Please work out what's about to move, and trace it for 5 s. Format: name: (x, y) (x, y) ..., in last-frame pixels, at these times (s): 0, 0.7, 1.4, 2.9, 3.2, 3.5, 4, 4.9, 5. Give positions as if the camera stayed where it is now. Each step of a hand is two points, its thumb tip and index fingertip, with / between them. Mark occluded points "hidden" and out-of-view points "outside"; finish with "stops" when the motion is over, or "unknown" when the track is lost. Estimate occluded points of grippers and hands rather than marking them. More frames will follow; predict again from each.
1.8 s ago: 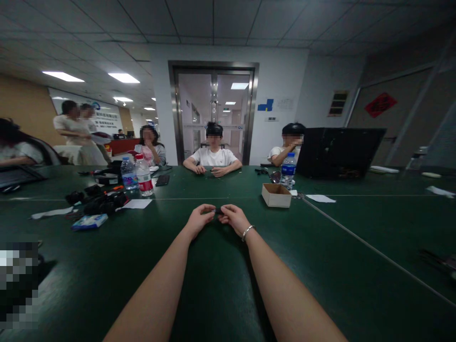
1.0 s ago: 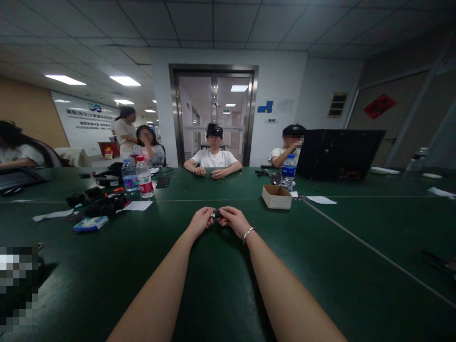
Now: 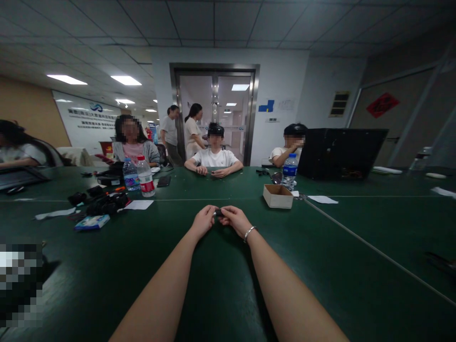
right hand: (220, 210)/(221, 211) (222, 208)/(222, 210) (215, 220)/(219, 214) stops

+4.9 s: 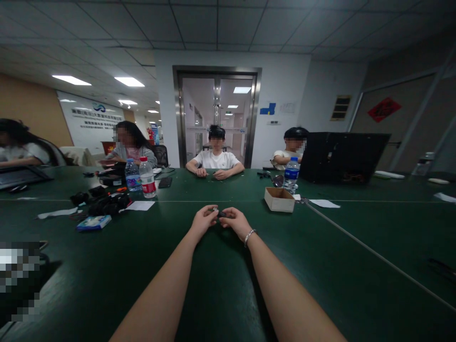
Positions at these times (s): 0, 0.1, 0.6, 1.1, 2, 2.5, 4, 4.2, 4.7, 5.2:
right hand: (219, 220)/(223, 213) (219, 221)/(223, 213) (217, 223)/(222, 215) (217, 220)/(218, 214) (216, 221)/(218, 214) (218, 221)/(219, 212) (227, 207)/(221, 213) stops

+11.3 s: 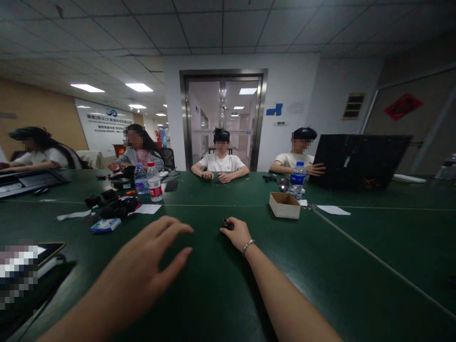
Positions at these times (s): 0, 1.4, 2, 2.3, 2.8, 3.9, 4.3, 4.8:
right hand: (222, 229)/(224, 226) (224, 228)/(221, 220) (224, 226)/(222, 219) (224, 223)/(224, 217) (225, 220)/(224, 217) (226, 217)/(226, 218) (224, 220)/(226, 219) (224, 224)/(225, 217)

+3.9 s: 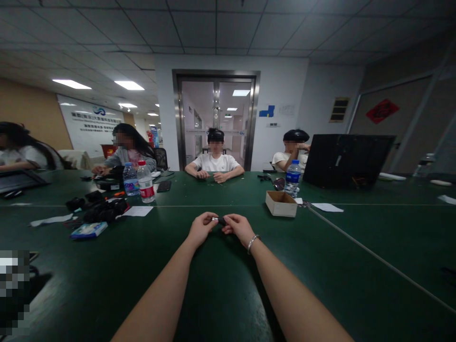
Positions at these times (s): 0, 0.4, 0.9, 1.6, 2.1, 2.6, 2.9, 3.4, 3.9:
left hand: (218, 221)/(218, 218) (219, 217)/(217, 224) (217, 214)/(215, 229) (219, 220)/(218, 216) (216, 217)/(217, 220) (217, 219)/(218, 222) (215, 217)/(217, 218) (217, 220)/(218, 220) (217, 221)/(218, 215)

